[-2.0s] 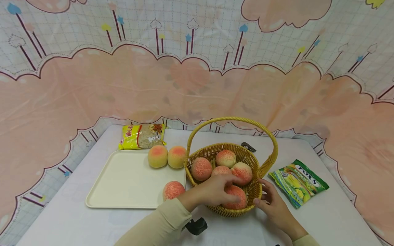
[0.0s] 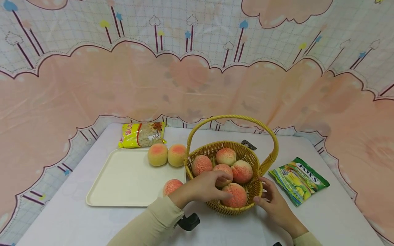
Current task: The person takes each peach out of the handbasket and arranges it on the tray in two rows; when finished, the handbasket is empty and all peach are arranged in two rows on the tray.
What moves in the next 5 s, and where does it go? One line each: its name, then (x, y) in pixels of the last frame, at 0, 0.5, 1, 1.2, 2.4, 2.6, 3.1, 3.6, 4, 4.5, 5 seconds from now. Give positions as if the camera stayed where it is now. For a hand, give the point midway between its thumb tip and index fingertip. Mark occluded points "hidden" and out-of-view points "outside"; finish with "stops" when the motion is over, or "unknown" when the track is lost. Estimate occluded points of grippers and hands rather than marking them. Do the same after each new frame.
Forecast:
pink speckled peach: (235, 195) (235, 195) (236, 194) (236, 195) (235, 195) (236, 195) (237, 195) (238, 195) (237, 195) (234, 186) (224, 181)
left hand: (228, 188) (231, 192) (231, 192) (230, 192) (231, 193) (231, 192) (233, 193) (234, 194) (233, 194) (230, 180) (221, 177)

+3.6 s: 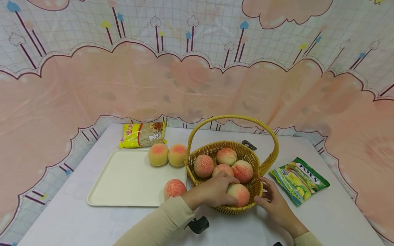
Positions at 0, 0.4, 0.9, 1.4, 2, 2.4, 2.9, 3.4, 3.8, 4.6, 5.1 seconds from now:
pink speckled peach: (238, 195) (238, 195) (234, 186) (225, 180) (203, 180) (184, 175) (159, 172) (147, 175) (148, 180) (149, 190) (150, 191)
left hand: (234, 194) (233, 194) (231, 180) (222, 177) (203, 176) (184, 173) (157, 170) (144, 174) (145, 180) (146, 189) (148, 185)

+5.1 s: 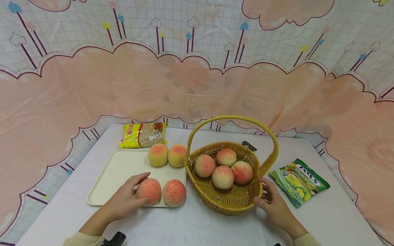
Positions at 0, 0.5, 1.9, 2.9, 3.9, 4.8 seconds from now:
pink and cream peach: (223, 177) (223, 177) (223, 177) (224, 177) (226, 180) (229, 185)
left hand: (148, 185) (151, 187) (197, 174) (226, 173) (225, 173) (228, 180)

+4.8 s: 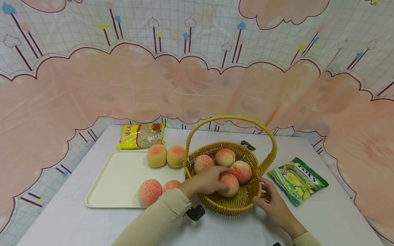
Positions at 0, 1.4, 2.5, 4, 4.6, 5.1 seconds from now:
pink and cream peach: (228, 184) (230, 186) (219, 183) (150, 164) (136, 156) (134, 156)
left hand: (227, 180) (229, 185) (220, 179) (147, 159) (132, 152) (130, 149)

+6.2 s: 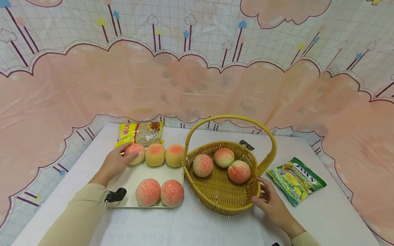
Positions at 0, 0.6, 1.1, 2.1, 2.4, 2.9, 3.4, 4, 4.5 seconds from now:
left hand: (131, 147) (131, 145) (141, 142) (202, 171) (208, 168) (210, 164) stops

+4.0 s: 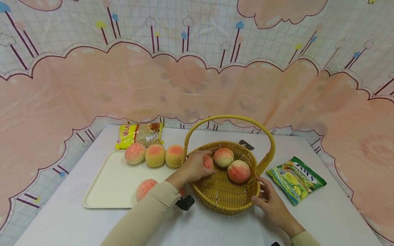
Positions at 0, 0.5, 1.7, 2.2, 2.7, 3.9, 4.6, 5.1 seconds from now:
pink speckled peach: (206, 163) (207, 165) (210, 173) (211, 174) (212, 174) (157, 173) (125, 177) (121, 183)
left hand: (210, 162) (209, 163) (211, 170) (211, 170) (212, 171) (156, 171) (124, 174) (121, 181)

